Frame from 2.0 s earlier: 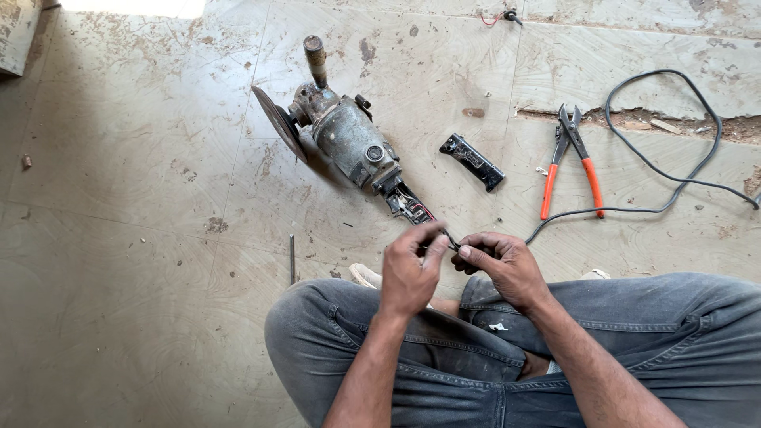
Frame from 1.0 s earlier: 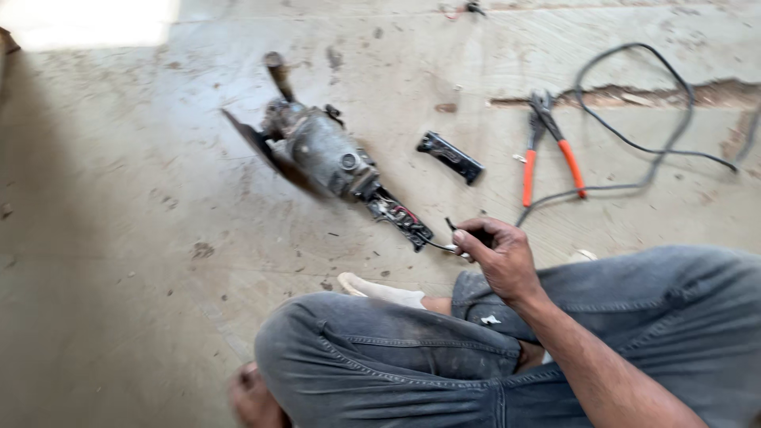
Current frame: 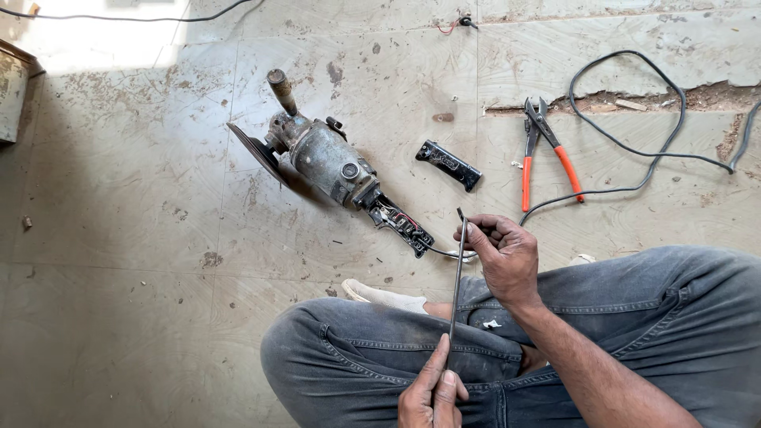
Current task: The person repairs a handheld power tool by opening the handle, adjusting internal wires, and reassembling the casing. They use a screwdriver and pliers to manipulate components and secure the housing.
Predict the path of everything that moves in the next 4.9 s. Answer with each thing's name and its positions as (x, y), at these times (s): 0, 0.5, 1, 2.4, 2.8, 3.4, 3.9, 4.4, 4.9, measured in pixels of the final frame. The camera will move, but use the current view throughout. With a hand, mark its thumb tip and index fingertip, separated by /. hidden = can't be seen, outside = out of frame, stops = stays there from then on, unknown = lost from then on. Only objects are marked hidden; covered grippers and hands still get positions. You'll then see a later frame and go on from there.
long screwdriver: (454, 311) (460, 311) (469, 308) (493, 307) (491, 309) (499, 316) (492, 311) (496, 306) (391, 237)
small black rubber cord sleeve: (464, 219) (465, 219) (471, 221) (514, 215) (518, 216) (512, 218) (504, 216) (507, 219) (525, 248)
left hand: (448, 375)/(445, 339) (458, 372)/(454, 336) (472, 365)/(467, 331) (477, 368)/(478, 331) (476, 367)/(476, 331) (490, 395)/(489, 353) (488, 371)/(485, 340) (489, 364)/(485, 335) (407, 303)/(391, 270)
right hand: (472, 228)/(467, 221) (467, 229)/(465, 221) (473, 233)/(473, 222) (519, 226)/(514, 215) (519, 225)/(515, 216) (516, 226)/(512, 213) (510, 228)/(506, 213) (510, 234)/(508, 218) (524, 261)/(521, 246)

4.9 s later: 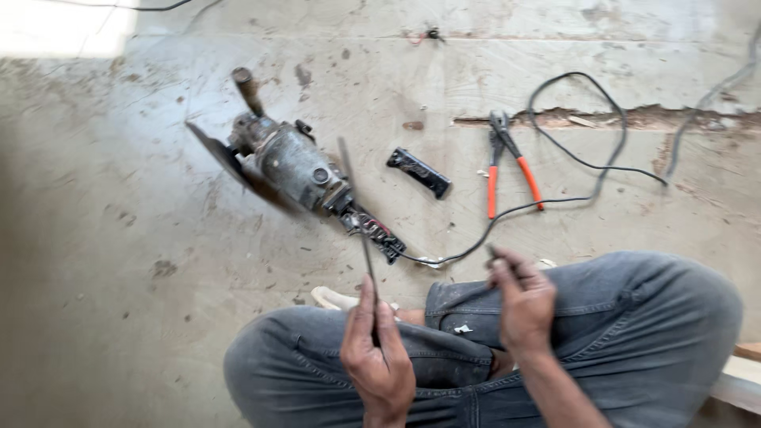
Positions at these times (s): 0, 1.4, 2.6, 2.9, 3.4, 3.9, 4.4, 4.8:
long screwdriver: (365, 244) (487, 325) (138, 348) (225, 329) (233, 318) stops
small black rubber cord sleeve: (492, 253) (507, 238) (493, 243) (479, 253) (414, 289) (393, 295) (399, 297) (412, 284)
left hand: (381, 311)/(365, 278) (475, 387)/(471, 356) (182, 401)/(152, 389) (268, 405)/(243, 383) (385, 319)/(369, 303) (385, 300)/(386, 295) (393, 290)/(398, 291) (407, 275)/(408, 276)
right hand: (491, 266)/(489, 251) (509, 247)/(507, 234) (497, 252)/(494, 240) (482, 259)/(480, 249) (423, 298)/(420, 289) (408, 301)/(418, 285) (407, 309)/(424, 295) (416, 295)/(420, 293)

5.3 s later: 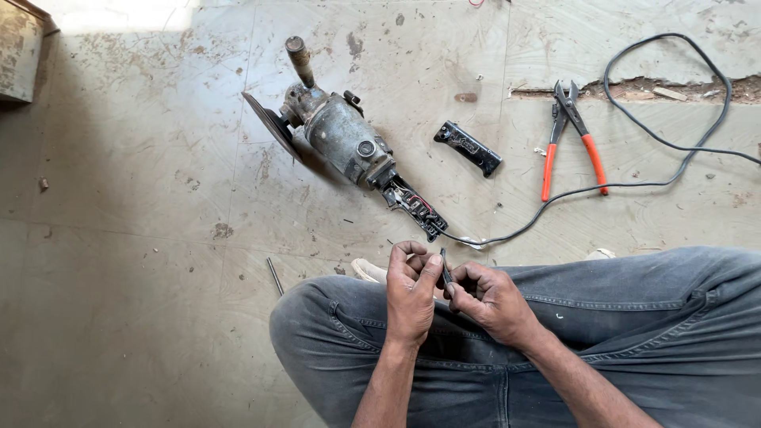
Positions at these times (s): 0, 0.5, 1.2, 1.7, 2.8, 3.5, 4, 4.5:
small black rubber cord sleeve: (446, 271) (451, 267) (461, 273) (470, 263) (471, 271) (467, 270) stops
left hand: (438, 256)/(429, 247) (448, 265)/(433, 260) (455, 272)/(438, 263) (463, 270)/(464, 267) (463, 280)/(465, 264) (458, 274)/(462, 262) (455, 270)/(460, 263) (456, 271)/(458, 256)
right hand: (452, 291)/(451, 290) (460, 269)/(458, 255) (467, 255)/(462, 263) (480, 244)/(471, 254) (474, 255)/(475, 265) (471, 254)/(469, 269) (466, 271)/(463, 274) (478, 265)/(470, 271)

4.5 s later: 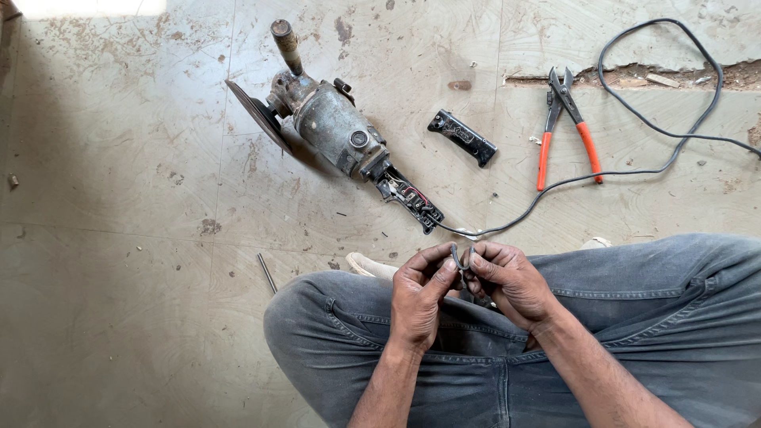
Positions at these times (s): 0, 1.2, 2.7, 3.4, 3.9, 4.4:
small black rubber cord sleeve: (461, 262) (457, 269) (428, 243) (432, 238) (437, 234) (441, 231)
left hand: (453, 263)/(455, 248) (456, 274)/(452, 281) (426, 253)/(424, 255) (436, 245)/(434, 248) (440, 233)/(440, 234) (443, 235)/(442, 231)
right hand: (475, 256)/(467, 262) (463, 275)/(463, 279) (435, 221)/(444, 216) (436, 225)/(439, 226) (443, 222)/(446, 222) (445, 225)/(448, 222)

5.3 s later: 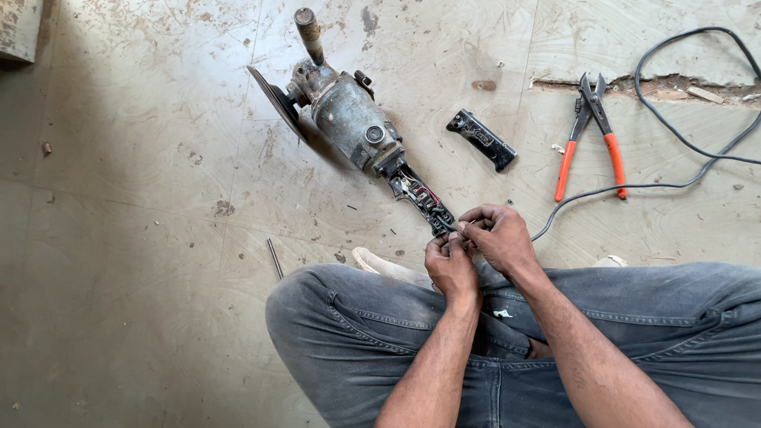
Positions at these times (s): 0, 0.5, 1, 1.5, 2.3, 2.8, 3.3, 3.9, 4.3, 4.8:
left hand: (454, 235)/(454, 234) (455, 233)/(454, 232) (458, 232)/(463, 232) (453, 229)/(460, 231) (445, 221)/(440, 222) (439, 208)/(429, 217) (429, 208)/(427, 214) (432, 210)/(426, 215) (429, 206)/(422, 209) (436, 257)/(437, 229)
right hand: (462, 224)/(462, 223) (464, 223)/(464, 217) (467, 221)/(468, 214) (465, 223)/(468, 219) (451, 217)/(448, 228) (449, 221)/(446, 230) (439, 224)/(436, 231) (439, 227)/(437, 231) (439, 227)/(434, 227) (444, 224)/(443, 217)

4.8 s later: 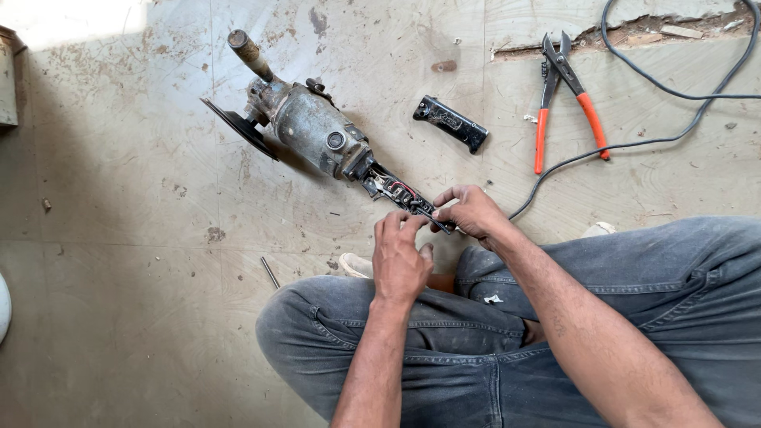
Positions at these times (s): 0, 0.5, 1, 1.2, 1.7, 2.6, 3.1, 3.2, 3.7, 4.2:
small black rubber cord sleeve: (446, 225) (448, 224) (448, 223) (448, 223) (435, 214) (439, 217) (434, 217) (435, 215) stops
left hand: (429, 248)/(424, 221) (443, 236)/(433, 216) (433, 216)/(421, 216) (433, 213)/(414, 219) (425, 207)/(411, 224) (420, 211)/(426, 217) (418, 212)/(427, 215) (423, 211)/(428, 216) stops

